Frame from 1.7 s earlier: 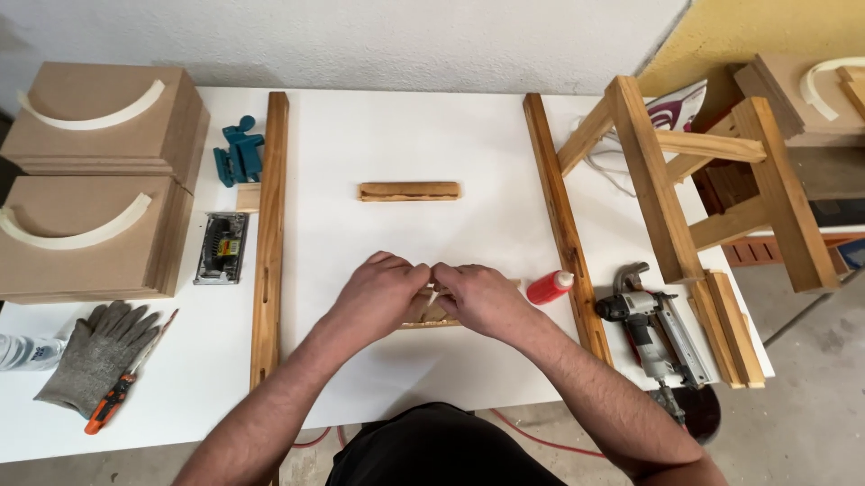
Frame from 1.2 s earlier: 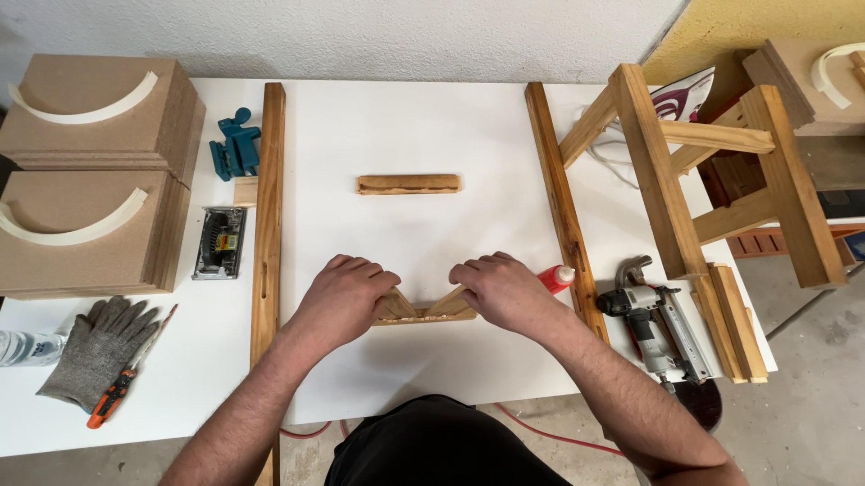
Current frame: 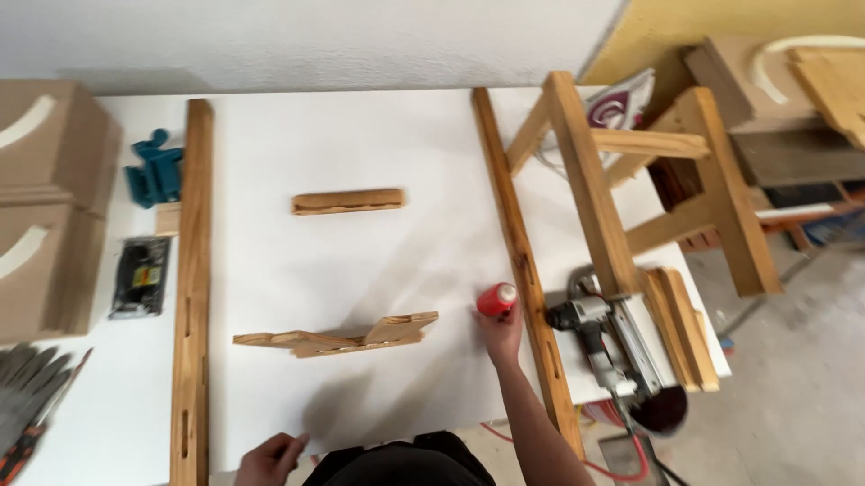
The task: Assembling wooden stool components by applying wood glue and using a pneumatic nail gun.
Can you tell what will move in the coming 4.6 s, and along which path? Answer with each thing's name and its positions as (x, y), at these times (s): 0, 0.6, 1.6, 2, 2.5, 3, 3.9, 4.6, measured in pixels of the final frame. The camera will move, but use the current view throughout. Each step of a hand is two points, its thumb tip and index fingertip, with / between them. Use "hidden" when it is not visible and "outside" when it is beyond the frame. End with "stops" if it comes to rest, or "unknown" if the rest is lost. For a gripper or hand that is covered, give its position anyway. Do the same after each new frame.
red glue bottle: (496, 300) (553, 222) (280, 278) (279, 274) (287, 270) (300, 269) (311, 277) (331, 274)
wooden rail with fanned slats: (349, 337) (349, 337) (310, 351) stops
left hand: (304, 439)/(299, 458) (290, 453)/(289, 466) (251, 364)/(241, 331) (254, 360)/(246, 329) (257, 361)/(248, 329) (259, 361)/(252, 328) (289, 352)/(278, 316) (288, 354)/(278, 319)
right hand: (476, 308)/(494, 300) (563, 231)/(588, 210) (220, 289)/(254, 255) (222, 288)/(258, 260) (236, 280)/(268, 258) (253, 275)/(283, 255) (259, 283)/(289, 267) (285, 277)/(315, 259)

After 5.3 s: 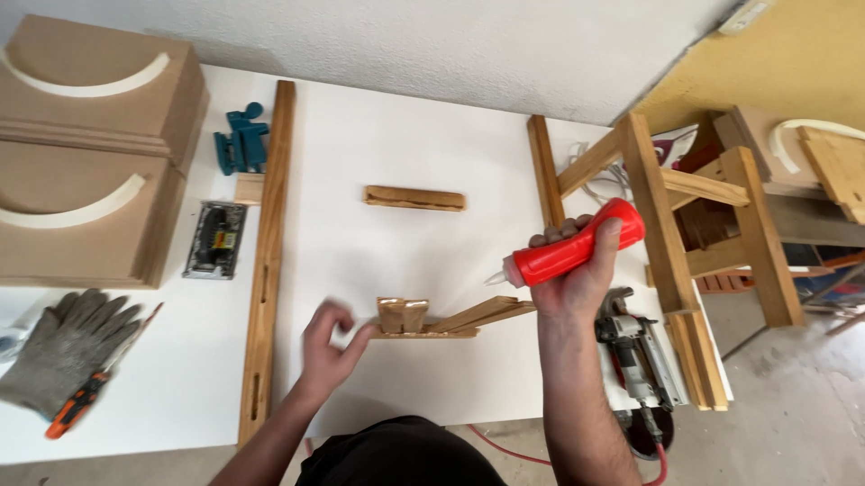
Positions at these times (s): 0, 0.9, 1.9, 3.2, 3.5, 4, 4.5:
red glue bottle: (570, 248) (578, 264) (572, 263) (602, 266) (608, 267) (625, 266) (598, 246)
left hand: (384, 331)/(362, 328) (517, 315)/(507, 298) (513, 317)/(511, 305) (511, 316)/(511, 304) (511, 316)/(511, 304) (511, 320)/(509, 302) (496, 356)/(477, 322)
right hand: (615, 225)/(582, 228) (561, 260)/(576, 247) (557, 256)/(571, 247) (589, 257)/(602, 249) (599, 256)/(610, 252) (614, 265)/(625, 249) (628, 236)/(606, 227)

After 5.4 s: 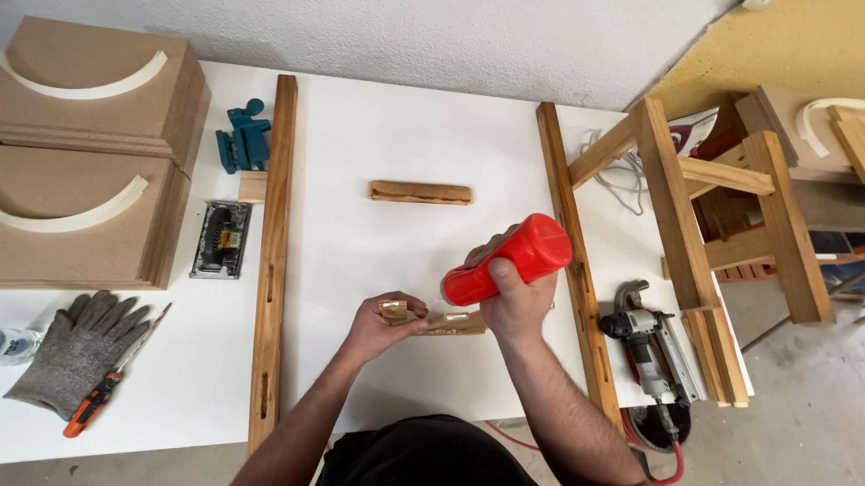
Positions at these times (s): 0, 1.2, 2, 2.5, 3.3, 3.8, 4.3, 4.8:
red glue bottle: (507, 262) (639, 274) (547, 296) (495, 317) (510, 319) (533, 314) (441, 245) (422, 243)
left hand: (432, 333)/(425, 310) (288, 299)/(316, 296) (312, 291)/(316, 299) (465, 370)/(454, 327) (456, 352)/(456, 339) (454, 354)/(453, 339) (393, 332)/(364, 315) (399, 317)/(388, 292)
right hand: (495, 262)/(514, 239) (670, 287)/(632, 262) (531, 346)/(531, 297) (489, 339)/(504, 300) (495, 321)/(512, 287) (523, 312)/(534, 283) (432, 235)/(445, 230) (411, 228)/(429, 215)

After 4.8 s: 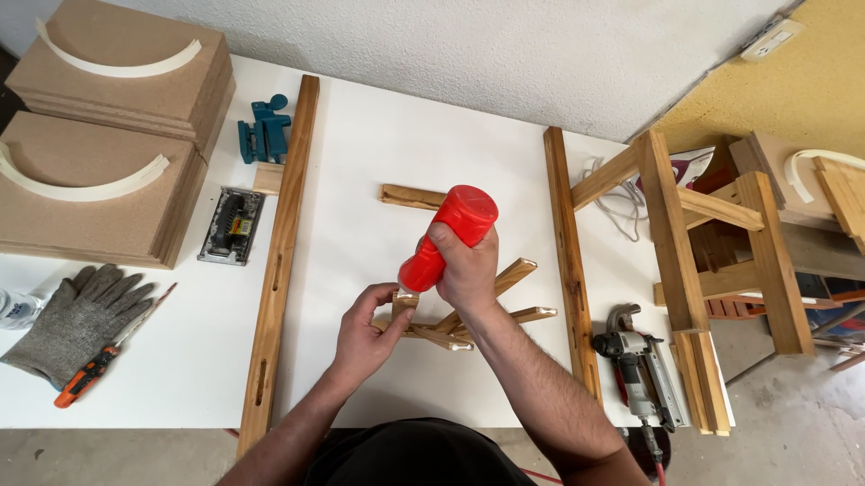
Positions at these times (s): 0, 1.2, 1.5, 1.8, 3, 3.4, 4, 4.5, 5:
red glue bottle: (447, 239) (645, 234) (631, 273) (550, 298) (557, 291) stops
left hand: (409, 313)/(402, 288) (407, 313)/(402, 291) (391, 314)/(383, 295) (366, 345)/(357, 330) (418, 340)/(413, 294) (408, 339)/(398, 295) (352, 260)/(420, 274) (412, 241)/(449, 296) (422, 242)/(456, 295)
right hand: (432, 227)/(449, 217) (694, 216)/(645, 209) (647, 256)/(639, 254) (561, 289)/(541, 288) (434, 358)/(440, 332) (433, 325)/(441, 331) (437, 331)/(451, 311) (459, 366)/(468, 370) (476, 339)/(491, 288)

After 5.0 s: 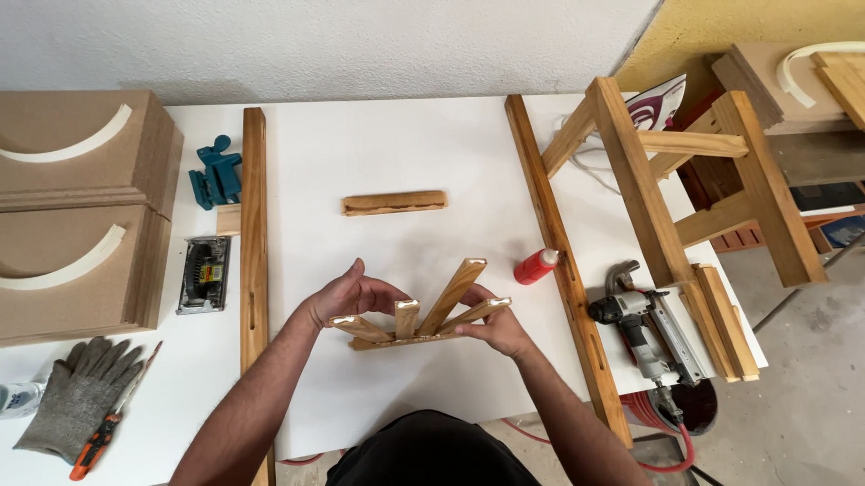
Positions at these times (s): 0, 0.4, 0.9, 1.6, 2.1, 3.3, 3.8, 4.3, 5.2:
short grooved wooden rail: (393, 203) (393, 203) (393, 203) (393, 203) (393, 203) (458, 254) (511, 235) (474, 261) (408, 308)
left hand: (358, 255)/(411, 299) (371, 251)/(419, 295) (397, 258)/(428, 299) (405, 267)/(427, 302) (404, 273)/(427, 303) (401, 293)/(409, 304) (406, 294)/(407, 314) (404, 294)/(403, 311) (373, 282)/(390, 286)
right hand: (447, 337)/(457, 281) (445, 328)/(452, 306) (437, 329)/(446, 312) (504, 297)/(480, 278) (412, 210)/(409, 185) (506, 278)/(494, 256) (531, 277)/(516, 248) (504, 295)/(499, 261) (460, 314)/(444, 293)

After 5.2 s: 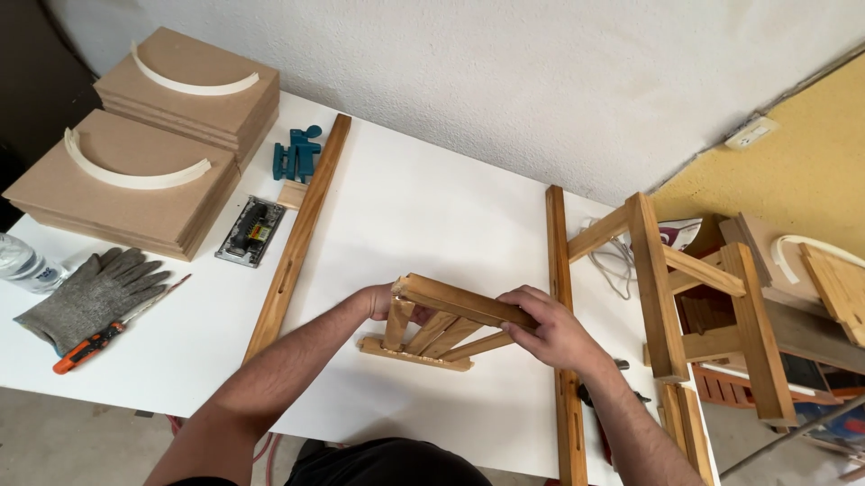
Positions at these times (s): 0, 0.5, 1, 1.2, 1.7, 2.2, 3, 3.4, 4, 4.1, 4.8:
wooden rail with fanned slats: (427, 336) (421, 337) (420, 336) (423, 335) (424, 336) (422, 337) (417, 341) (411, 340) (414, 341) (414, 342) (403, 354)
short grooved wooden rail: (466, 304) (457, 305) (454, 301) (456, 303) (455, 305) (452, 306) (440, 305) (434, 305) (433, 311) (433, 312) (430, 317)
left hand: (410, 288)/(420, 299) (414, 282)/(429, 295) (413, 288)/(426, 294) (415, 292)/(428, 295) (416, 294)/(425, 295) (418, 300)/(427, 298) (423, 303)/(434, 306) (424, 300)/(433, 306) (424, 302)/(432, 309) (424, 301)/(433, 308) (428, 377)/(374, 315)
right hand: (506, 325)/(497, 303) (500, 325)/(489, 303) (496, 323)/(487, 302) (497, 324)/(487, 303) (496, 325)/(486, 301) (498, 326)/(483, 299) (484, 332)/(477, 301) (479, 332)/(478, 302) (478, 337)/(470, 304) (476, 336)/(467, 303) (470, 341)/(464, 310)

